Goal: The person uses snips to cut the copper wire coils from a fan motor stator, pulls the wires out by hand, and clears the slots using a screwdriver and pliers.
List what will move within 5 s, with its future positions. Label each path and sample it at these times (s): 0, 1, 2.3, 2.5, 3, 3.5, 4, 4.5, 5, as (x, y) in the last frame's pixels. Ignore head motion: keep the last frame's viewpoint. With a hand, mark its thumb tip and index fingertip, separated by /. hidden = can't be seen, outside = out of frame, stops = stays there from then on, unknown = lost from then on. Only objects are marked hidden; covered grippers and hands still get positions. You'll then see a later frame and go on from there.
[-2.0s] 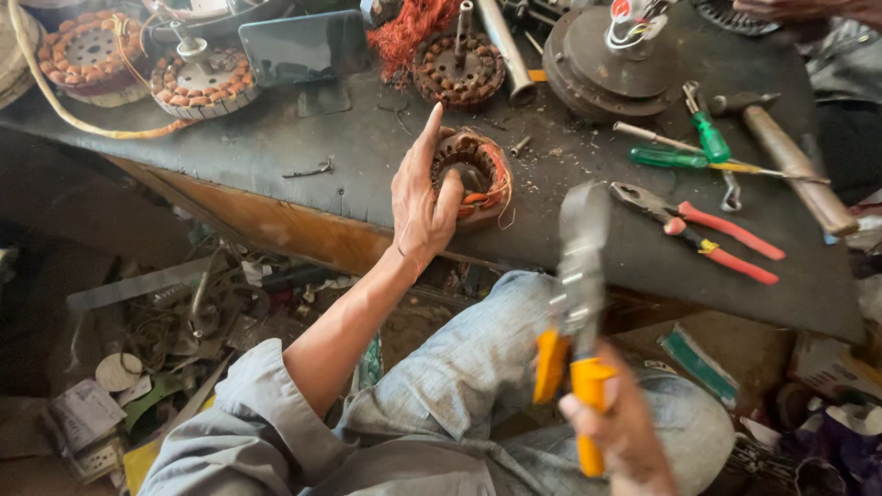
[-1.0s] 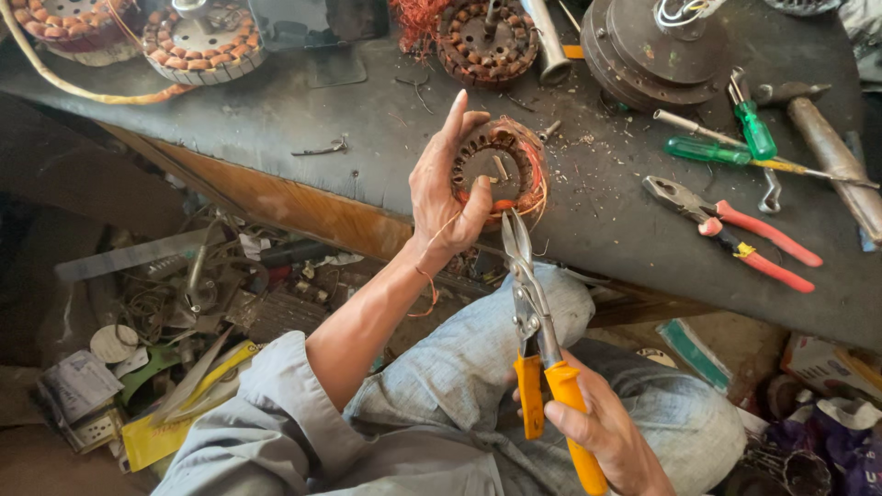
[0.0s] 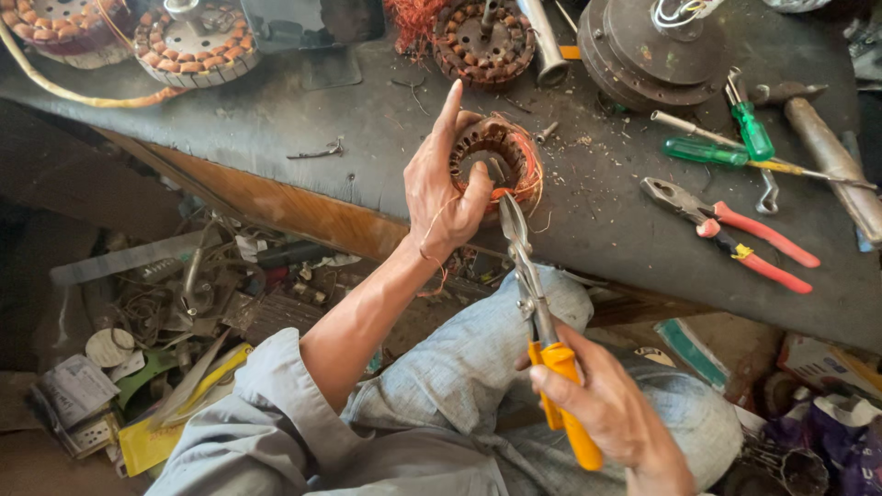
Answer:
yellow-handled snips: (543, 328) (529, 325) (538, 330) (548, 325) (566, 319) (543, 324) (527, 321) (664, 221) (674, 225)
small ring stator with copper coils: (492, 165) (495, 167) (502, 159) (500, 159) (505, 160) (504, 161) (512, 165) (508, 162) (507, 160)
left hand: (478, 165)/(452, 81) (473, 167)/(457, 77) (490, 182)/(467, 79) (490, 182)/(466, 79) (500, 178)/(471, 84) (488, 172)/(469, 84) (505, 179)/(471, 88) (502, 187)/(478, 82) (498, 183)/(476, 80)
right hand: (540, 376)/(528, 359) (518, 369)/(503, 326) (529, 375)/(510, 329) (549, 366)/(516, 314) (560, 353)/(550, 337) (528, 362)/(524, 326) (509, 364)/(537, 302) (636, 272)/(704, 196) (516, 197)/(528, 153)

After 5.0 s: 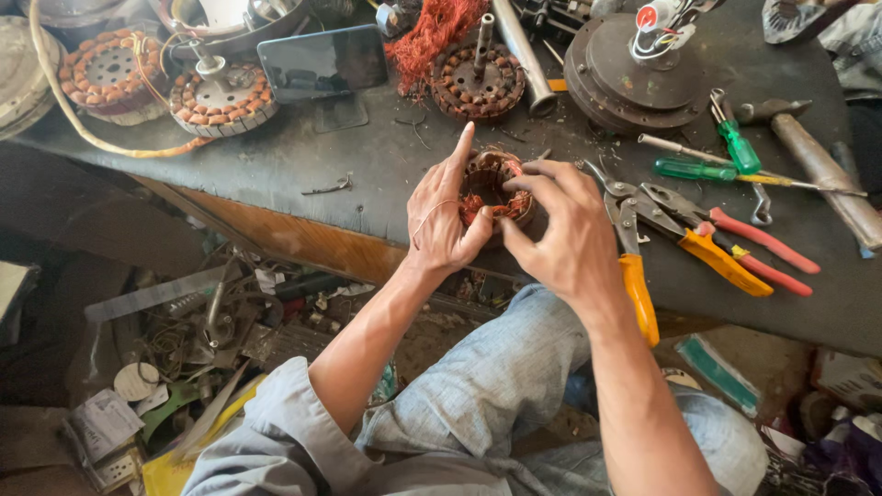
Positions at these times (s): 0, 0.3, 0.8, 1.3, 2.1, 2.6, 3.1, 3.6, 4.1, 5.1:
yellow-handled snips: (652, 241) (652, 241) (652, 241) (652, 241) (652, 241) (652, 241) (662, 248) (603, 374) (539, 374) (542, 347)
left hand: (488, 212)/(462, 122) (490, 211)/(463, 124) (489, 212)/(462, 123) (493, 208)/(464, 122) (498, 209)/(463, 121) (481, 205)/(457, 129) (476, 208)/(451, 130) (479, 222)/(456, 141) stops
right hand: (505, 223)/(513, 183) (502, 217)/(505, 193) (505, 211)/(511, 200) (507, 238)/(499, 193) (612, 220)/(624, 198) (611, 299)/(670, 199) (619, 279)/(660, 194) (626, 457)/(577, 362) (541, 414)/(512, 374) (525, 383)/(523, 366)

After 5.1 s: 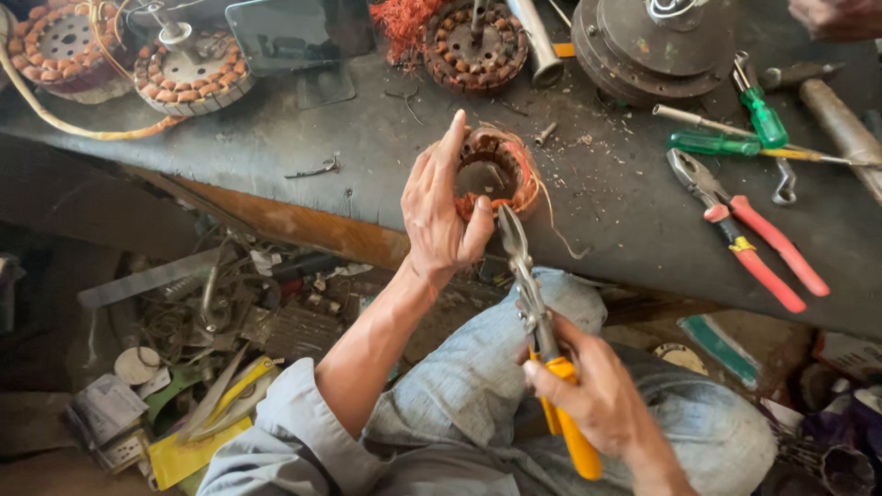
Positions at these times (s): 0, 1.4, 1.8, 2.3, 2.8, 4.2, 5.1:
yellow-handled snips: (544, 338) (556, 347) (552, 346) (553, 346) (560, 348) (563, 362) (548, 354)
small ring stator with copper coils: (492, 175) (489, 185) (489, 186) (493, 189) (511, 191) (510, 202) (513, 206)
left hand: (484, 197)/(454, 117) (479, 207)/(454, 136) (481, 209)/(456, 136) (499, 156)/(499, 108) (515, 152)/(515, 111) (509, 166)/(510, 124) (514, 170)/(516, 130)
right hand: (527, 371)/(526, 351) (551, 385)/(550, 373) (536, 379)/(557, 358) (544, 378)/(556, 358) (544, 378)/(556, 329) (556, 407)/(548, 385) (534, 384)/(531, 330)

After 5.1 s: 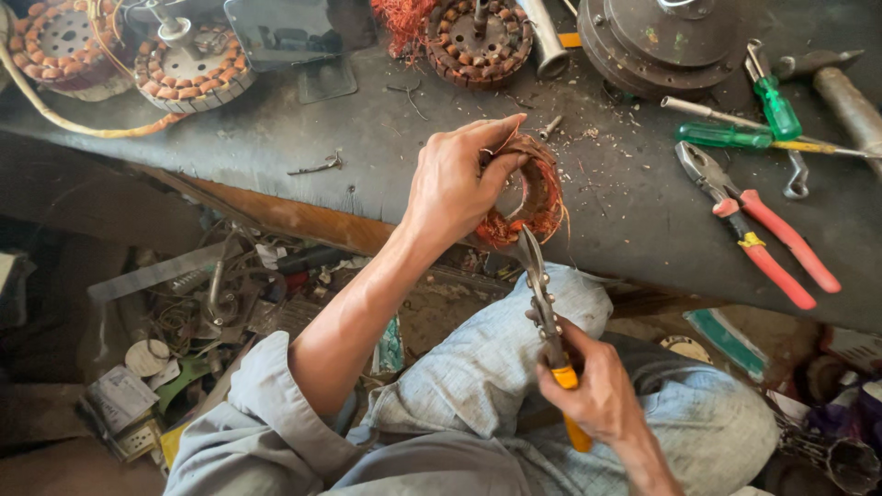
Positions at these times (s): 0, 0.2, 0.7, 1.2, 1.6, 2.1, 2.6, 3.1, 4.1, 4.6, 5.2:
yellow-handled snips: (553, 342) (544, 325) (546, 324) (545, 317) (563, 336) (547, 322) (543, 290) (564, 344) (597, 316) (659, 248) (602, 348)
small ring stator with copper coils: (517, 192) (521, 184) (518, 181) (513, 173) (513, 172) (513, 174) (495, 176) (517, 187) (508, 182) (519, 201) (520, 216)
left hand: (518, 154)/(519, 113) (519, 150)/(520, 107) (525, 140)/(525, 100) (519, 131)/(517, 94) (518, 134)/(517, 94) (521, 132)/(517, 93) (499, 135)/(503, 109) (526, 146)/(530, 101) (510, 145)/(516, 102) (521, 172)/(533, 120) (516, 192)/(530, 137)
right hand: (539, 371)/(536, 317) (525, 347)/(546, 300) (526, 351)/(529, 299) (525, 334)/(535, 287) (546, 365)/(519, 304) (523, 343)/(529, 288) (525, 319)/(546, 257) (544, 376)/(530, 319) (564, 338)/(599, 270) (621, 283)/(671, 186) (606, 374)/(568, 356)

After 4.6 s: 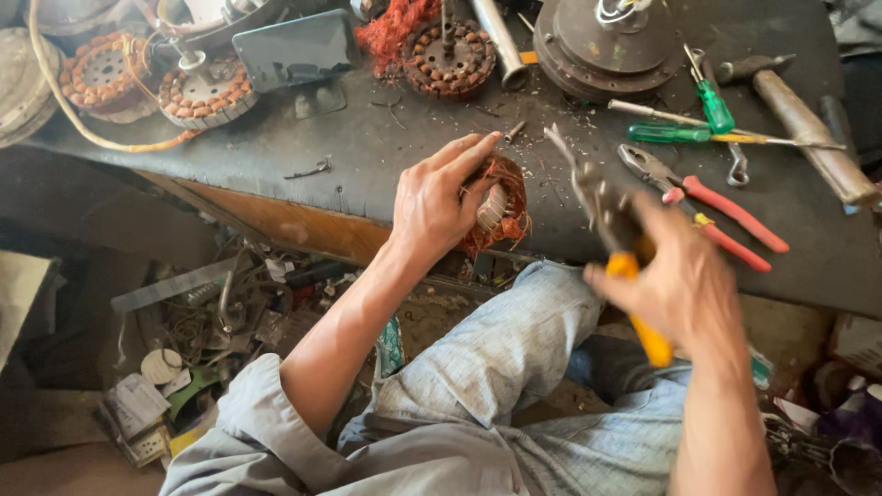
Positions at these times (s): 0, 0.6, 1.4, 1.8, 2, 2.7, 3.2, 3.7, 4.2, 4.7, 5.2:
yellow-handled snips: (613, 241) (567, 336) (569, 350) (657, 205) (629, 162) (623, 170) stops
left hand: (490, 178)/(497, 132) (487, 196)/(494, 147) (492, 187)/(500, 139) (495, 176)/(502, 130) (494, 176)/(501, 129) (488, 180)/(495, 132) (491, 188)/(495, 137) (486, 192)/(495, 142) (482, 195)/(493, 147) (480, 190)/(484, 143) (481, 187)/(483, 140)
right hand: (587, 278)/(628, 187) (574, 362)/(545, 350) (547, 380)/(570, 300) (614, 244)/(679, 152) (569, 219)/(593, 155) (493, 247)/(496, 222) (493, 242)/(499, 224) (500, 240)/(498, 222) (495, 275)/(502, 242) (474, 300)/(490, 243) (468, 274)/(479, 241)

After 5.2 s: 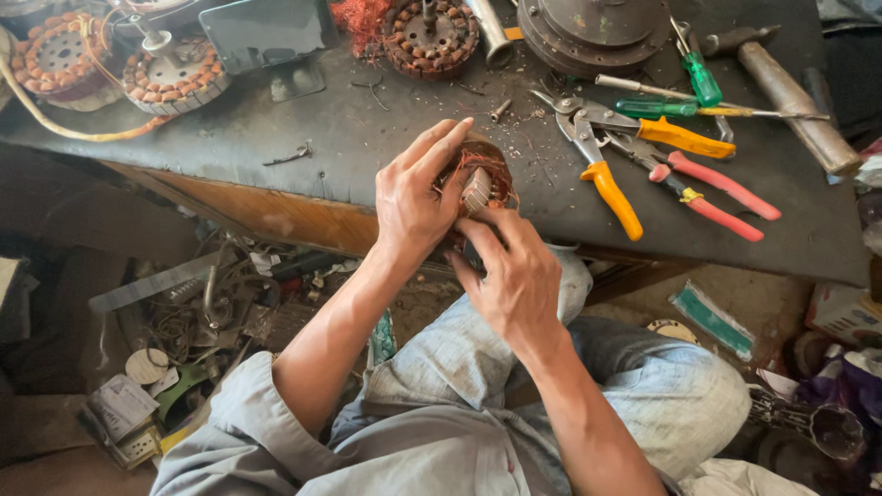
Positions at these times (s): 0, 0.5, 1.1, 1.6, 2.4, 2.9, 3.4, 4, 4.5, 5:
yellow-handled snips: (611, 147) (611, 147) (611, 147) (611, 147) (611, 147) (611, 147) (611, 147) (611, 147) (611, 147) (614, 127)
small ring stator with copper coils: (474, 190) (477, 192) (479, 190) (478, 193) (477, 191) (479, 178) (480, 170) (470, 153) (439, 149) (436, 150)
left hand: (467, 167)/(468, 117) (467, 175)/(471, 121) (472, 175)/(474, 121) (474, 175)/(472, 122) (472, 172)/(471, 119) (470, 144)/(463, 98) (483, 144)/(458, 71) (484, 121)/(467, 72) (435, 130)/(447, 111) (434, 102)/(446, 100)
right hand: (456, 256)/(466, 221) (463, 243)/(467, 226) (479, 245)/(478, 233) (480, 258)/(479, 247) (507, 211)/(519, 180) (494, 266)/(500, 231) (472, 217)/(482, 187) (528, 200)/(526, 189) (596, 186)/(649, 114) (628, 193)/(655, 89)

